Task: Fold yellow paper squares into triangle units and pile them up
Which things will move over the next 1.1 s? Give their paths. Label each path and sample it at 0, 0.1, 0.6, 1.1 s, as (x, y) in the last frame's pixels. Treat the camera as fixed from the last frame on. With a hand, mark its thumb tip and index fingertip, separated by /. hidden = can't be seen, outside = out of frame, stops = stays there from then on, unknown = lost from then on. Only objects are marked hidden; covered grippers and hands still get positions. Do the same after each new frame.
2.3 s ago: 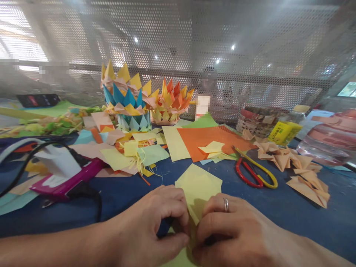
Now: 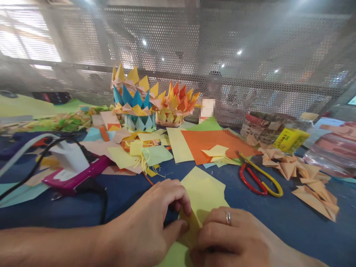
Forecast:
yellow paper folded into a triangle unit: (192, 228) (191, 228) (194, 221) (188, 213)
left hand: (178, 223)/(185, 220) (175, 221)/(184, 218) (187, 220)/(181, 242) (182, 243)/(185, 249)
right hand: outside outside/(192, 266) (196, 248)/(190, 239) (205, 220)/(191, 228)

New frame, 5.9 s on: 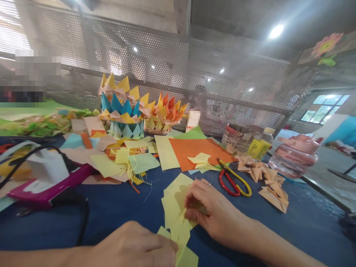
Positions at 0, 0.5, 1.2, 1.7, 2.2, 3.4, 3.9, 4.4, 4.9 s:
yellow paper folded into a triangle unit: (180, 226) (202, 161) stops
yellow paper square: (179, 252) (179, 252) (176, 240) (171, 237) (183, 188) (190, 184) (189, 189) (190, 192) (189, 193)
right hand: (186, 210)/(189, 210) (218, 161)/(218, 165) (199, 185)/(196, 189) (197, 190)/(193, 197) (201, 183)/(197, 187) (200, 192)/(204, 197) (200, 187)/(207, 197) (197, 189)/(202, 201) (196, 189)/(205, 203)

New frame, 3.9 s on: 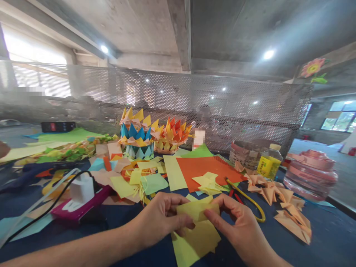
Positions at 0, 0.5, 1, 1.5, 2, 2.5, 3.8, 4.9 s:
yellow paper square: (195, 211) (195, 214) (195, 215) (193, 225) (194, 224) (194, 227) (192, 228) (197, 213)
left hand: (199, 220)/(197, 214) (198, 216)/(198, 220) (198, 217)/(198, 222) (201, 227)/(193, 231) (191, 235)/(187, 241) (191, 237)/(182, 245) (187, 240)/(184, 244) (186, 202)/(183, 205)
right hand: (204, 208)/(212, 219) (201, 210)/(208, 224) (201, 210)/(211, 226) (203, 217)/(214, 233) (195, 233)/(195, 233) (200, 236)/(203, 245) (194, 240)/(196, 250) (201, 215)/(201, 218)

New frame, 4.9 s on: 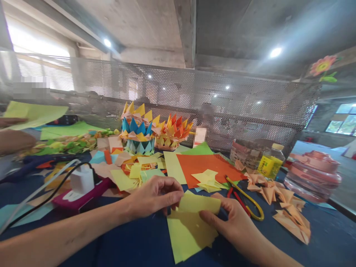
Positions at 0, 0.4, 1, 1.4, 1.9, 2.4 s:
yellow paper square: (196, 208) (196, 210) (190, 220) (185, 225) (183, 226) (185, 232)
left hand: (185, 197)/(182, 200) (185, 211)/(183, 210) (182, 212)/(188, 219) (172, 226)/(179, 235) (173, 228)/(180, 236) (180, 255)/(177, 262)
right hand: (200, 211)/(200, 214) (198, 215)/(201, 222) (207, 217)/(196, 224) (201, 230)/(189, 242) (197, 236)/(191, 250) (188, 245)/(195, 253)

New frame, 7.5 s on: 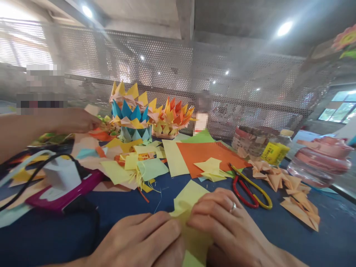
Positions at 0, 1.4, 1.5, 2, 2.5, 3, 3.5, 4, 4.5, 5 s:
yellow paper square: (188, 226) (191, 226) (191, 226) (191, 226) (191, 226) (192, 221) (189, 218) (191, 219) stops
left hand: (174, 231)/(180, 243) (187, 222)/(188, 237) (187, 222)/(187, 237) (188, 220)/(188, 236) (186, 218)/(185, 234) (184, 228)/(188, 240) (184, 239)/(189, 249) (187, 243)/(184, 253) (183, 251)/(186, 249) (187, 264)/(194, 244)
right hand: (204, 229)/(191, 234) (197, 230)/(203, 241) (196, 233)/(203, 245) (197, 228)/(200, 232) (196, 227)/(198, 232) (194, 230)/(198, 228) (195, 231)/(200, 227) (200, 227)/(198, 206) (204, 222)/(199, 206) (212, 219)/(200, 213)

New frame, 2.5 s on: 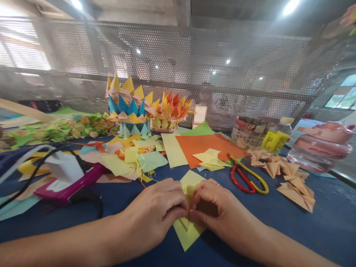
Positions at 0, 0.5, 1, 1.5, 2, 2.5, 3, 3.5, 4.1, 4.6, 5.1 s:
yellow paper square: (188, 210) (189, 206) (186, 202) (189, 204) (188, 204) (189, 205) (188, 205) (191, 207) (190, 199) (191, 199) (189, 204)
left hand: (183, 203)/(183, 217) (181, 211)/(185, 222) (180, 219)/(186, 229) (184, 224)/(182, 233) (180, 230)/(184, 230) (182, 240)/(190, 224) (167, 195)/(191, 189) (182, 203)/(191, 211) (182, 218)/(189, 202) (182, 200)/(184, 208) (182, 207)/(179, 219)
right hand: (194, 211)/(195, 214) (191, 214)/(195, 211) (193, 214)/(197, 211) (198, 211)/(196, 192) (201, 207)/(196, 192) (209, 203)/(197, 198) (208, 198)/(196, 207) (203, 202)/(196, 207) (204, 199)/(202, 205) (199, 207)/(198, 201) (206, 207)/(195, 217)

